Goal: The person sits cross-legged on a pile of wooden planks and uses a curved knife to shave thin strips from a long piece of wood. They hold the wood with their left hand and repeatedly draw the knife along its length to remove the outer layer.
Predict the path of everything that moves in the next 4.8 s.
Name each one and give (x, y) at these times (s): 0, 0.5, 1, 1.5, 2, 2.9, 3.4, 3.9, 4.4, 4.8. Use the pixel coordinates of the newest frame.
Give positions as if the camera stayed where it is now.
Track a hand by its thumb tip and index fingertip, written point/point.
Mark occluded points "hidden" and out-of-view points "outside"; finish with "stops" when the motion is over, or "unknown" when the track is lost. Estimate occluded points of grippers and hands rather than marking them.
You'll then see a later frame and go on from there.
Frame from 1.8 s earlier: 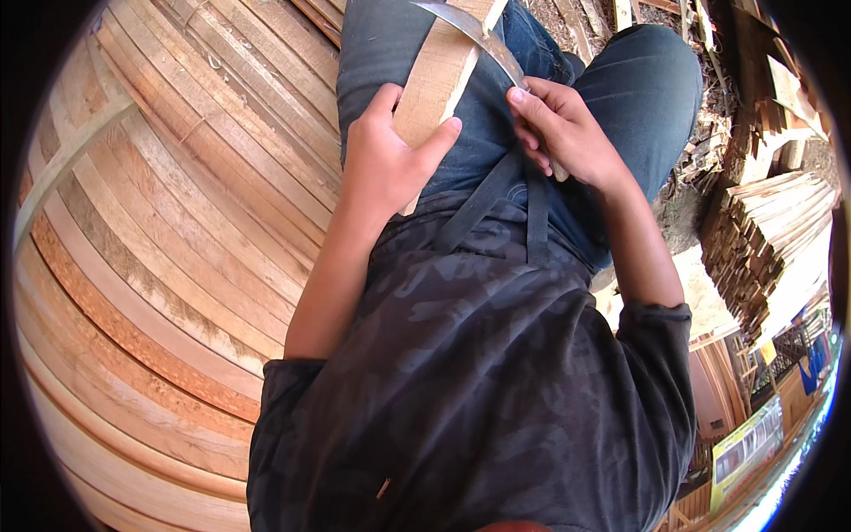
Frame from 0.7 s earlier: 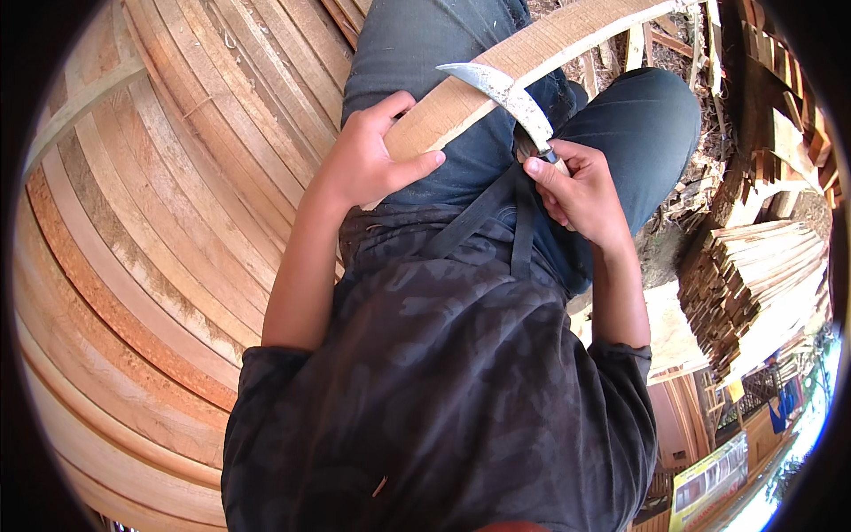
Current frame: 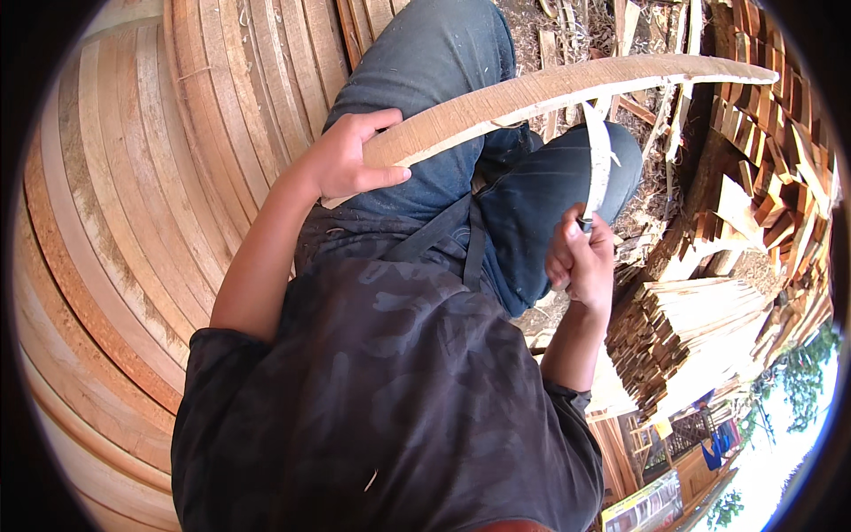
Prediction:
long wooden slat: (548, 92) (544, 120) (550, 94) (535, 93) (537, 91) (548, 95) (543, 94) (537, 95) (546, 86) (535, 97)
curved knife: (600, 170) (513, 158) (553, 156) (694, 197) (521, 125) (531, 129) (642, 164) (693, 176) (544, 120) (670, 151)
left hand: (407, 175)/(404, 141) (415, 181)/(410, 148) (404, 174)/(405, 147) (407, 174)/(405, 147) (419, 173)/(415, 147) (420, 172)/(418, 145) (414, 171)/(413, 143) (412, 174)/(407, 146) (424, 171)/(416, 142) (419, 172)/(412, 142)
right hand: (566, 218)/(563, 225) (499, 205)/(504, 217) (530, 213)/(529, 221) (655, 195)/(648, 205) (506, 184)/(513, 194) (512, 180)/(522, 185) (601, 200)/(598, 204) (655, 176)/(650, 192) (531, 168)/(538, 186) (630, 163)/(625, 184)

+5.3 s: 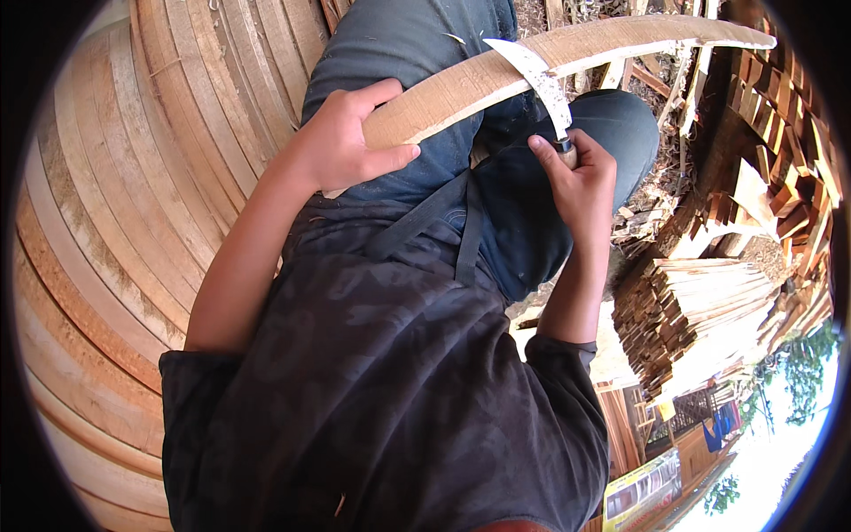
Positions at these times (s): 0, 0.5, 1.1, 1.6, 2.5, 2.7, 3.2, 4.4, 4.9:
long wooden slat: (548, 52) (536, 56) (531, 56) (529, 56) (490, 36) (482, 36) (493, 31) stops
curved knife: (548, 88) (731, 146) (567, 73) (553, 75) (551, 27) (550, 17) (548, 17) (575, 7) (543, 14)
left hand: (407, 148)/(399, 118) (408, 147)/(398, 115) (424, 147)/(406, 116) (421, 144)/(403, 113) (441, 132)/(407, 105) (439, 125)/(407, 106) (445, 127)/(407, 106) (441, 131)/(403, 108) (439, 130)/(403, 108)
right hand: (530, 140)/(551, 157) (690, 148)/(679, 166) (558, 108)/(577, 127) (541, 125)/(562, 149) (568, 65)/(574, 65) (564, 53)/(570, 58) (559, 53)/(569, 46) (588, 53)/(594, 54) (566, 59)/(572, 60)

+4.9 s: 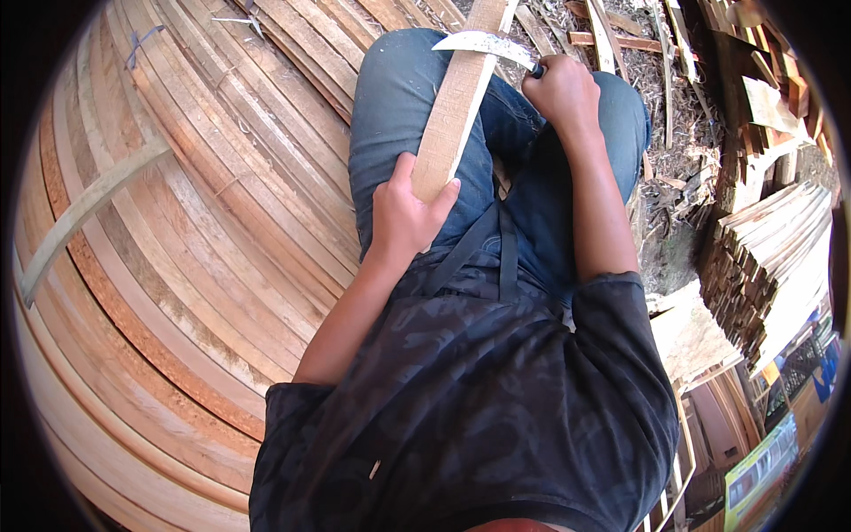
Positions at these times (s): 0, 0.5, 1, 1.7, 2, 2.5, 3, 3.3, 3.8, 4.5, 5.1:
curved knife: (500, 47) (510, 38) (495, 42) (491, 44) (556, 10) (530, 17) (493, 43) (574, 13) (541, 17) (475, 117) (525, 85)
left hand: (456, 184)/(424, 176) (456, 181)/(426, 174) (453, 179)/(425, 172) (450, 179)/(423, 177) (448, 174)/(426, 171) (448, 177)/(425, 176) (448, 175)/(420, 170) (445, 178)/(417, 173) (453, 181)/(421, 174) (407, 206)/(389, 195) (428, 200)/(396, 184)
right hand: (536, 77)/(544, 75) (543, 57)/(553, 55) (533, 67)/(544, 66) (529, 71)/(539, 69) (566, 40)/(579, 45) (550, 50)/(562, 53) (531, 70)/(544, 67) (568, 45)/(573, 53) (557, 66)/(568, 72) (488, 162)/(506, 150) (540, 106)/(567, 116)

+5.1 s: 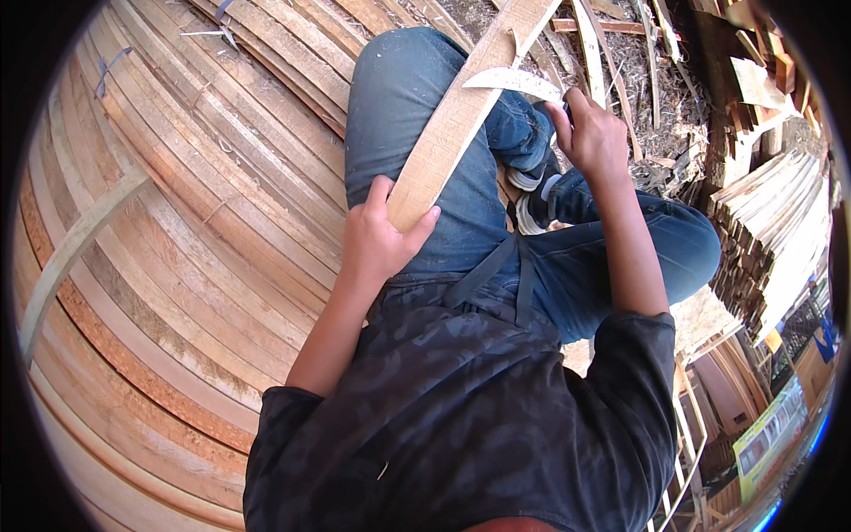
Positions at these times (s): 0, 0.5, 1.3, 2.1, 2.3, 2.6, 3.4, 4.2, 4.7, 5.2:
long wooden slat: (468, 100) (462, 108) (457, 117) (446, 107) (454, 105) (457, 101) (495, 65) (502, 63) (504, 62) (521, 55)
curved knife: (525, 82) (507, 69) (515, 87) (635, 81) (511, 92) (692, 109) (594, 90) (679, 98) (580, 66) (526, 83)
left hand: (433, 211)/(398, 197) (441, 203)/(402, 192) (418, 211)/(395, 195) (411, 211)/(397, 187) (411, 212)/(397, 185) (410, 211)/(399, 183) (402, 213)/(403, 181) (403, 211)/(406, 183) (406, 210)/(408, 182) (413, 212)/(405, 186)
right hand: (543, 104)/(570, 114) (525, 96)/(550, 107) (528, 118)/(542, 133) (596, 102)/(596, 132) (511, 146)/(529, 167) (647, 101)/(642, 133) (580, 144)/(595, 178) (642, 98)/(643, 131) (583, 110)/(594, 142) (553, 137)/(571, 169)

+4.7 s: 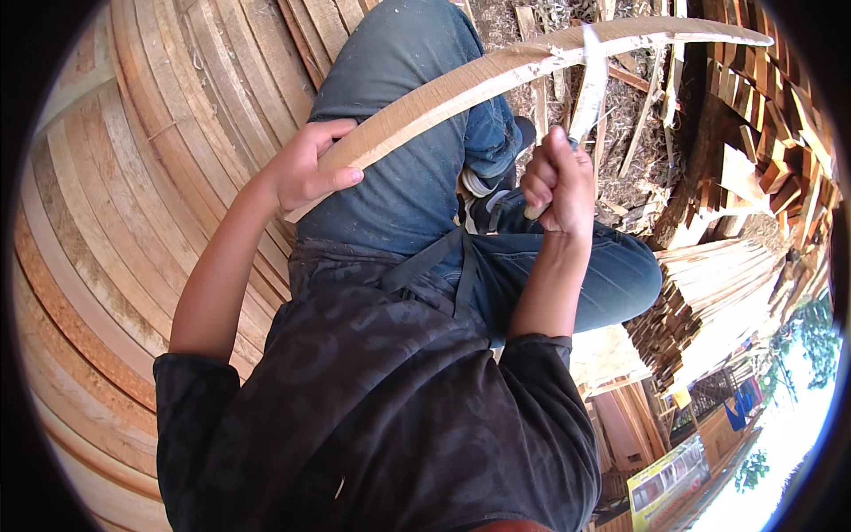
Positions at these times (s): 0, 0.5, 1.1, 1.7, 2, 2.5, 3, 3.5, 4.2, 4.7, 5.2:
long wooden slat: (516, 64) (535, 64) (531, 58) (496, 58) (495, 66) (497, 67) (519, 70) (442, 70) (408, 100) (419, 131) (408, 133)
curved knife: (589, 96) (531, 91) (523, 106) (721, 223) (530, 85) (732, 223) (693, 206) (539, 109) (435, 119) (410, 159) (400, 172)
left hand: (360, 178)/(371, 150) (367, 182)/(366, 153) (362, 178)/(372, 147) (351, 160)/(370, 141) (361, 164)/(375, 140) (358, 169)/(374, 145) (356, 165)/(374, 140) (332, 128)/(347, 155) (333, 183)/(361, 162) (378, 265)/(387, 200) (381, 266)/(387, 195)
right hand: (575, 137)/(573, 169) (538, 151)/(543, 187) (505, 156)/(503, 196) (696, 217)/(679, 231) (514, 134)/(511, 169) (700, 220)/(681, 237) (682, 193)/(666, 208) (530, 159)/(496, 150) (440, 188)/(456, 159) (424, 203)/(440, 193) (417, 199)/(447, 202)

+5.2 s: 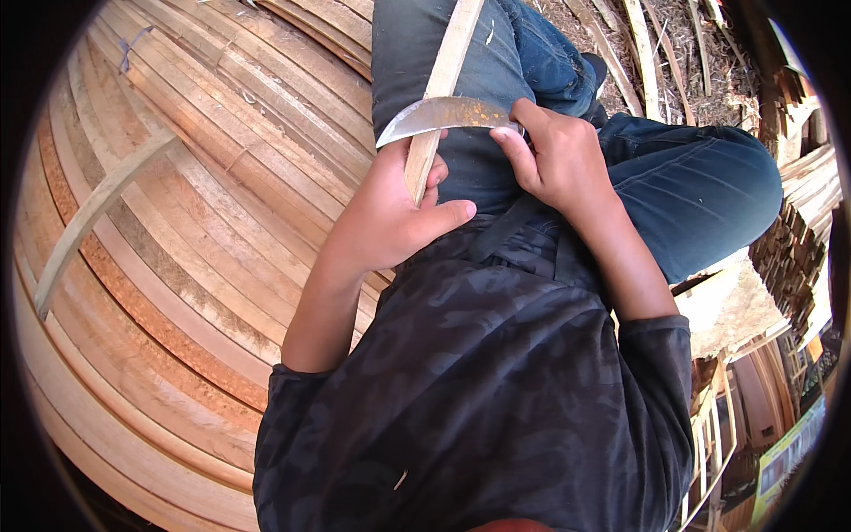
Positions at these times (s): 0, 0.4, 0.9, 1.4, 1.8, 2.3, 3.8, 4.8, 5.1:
long wooden slat: (447, 69) (444, 71) (469, 86) (444, 66) (442, 71) (447, 63) (444, 55) (429, 31) (432, 35)
curved knife: (460, 113) (462, 98) (665, 33) (466, 76) (475, 31) hidden (468, 27) (460, 56) outside
left hand: (467, 211)/(453, 138) (476, 206)/(451, 138) (485, 241)/(468, 167) (481, 210)/(449, 132) (490, 185)/(447, 123) (504, 200)/(463, 133) (490, 193)/(484, 110) (450, 147)/(418, 85) (455, 154)/(433, 94)
right hand: (486, 133)/(523, 131) (484, 113)/(530, 103) (636, 23)/(637, 55) (505, 87)/(532, 99) (519, 24)/(540, 38) outside/(584, 0) (524, 18)/(539, 24) (505, 46)/(524, 62) (519, 6)/(528, 7)

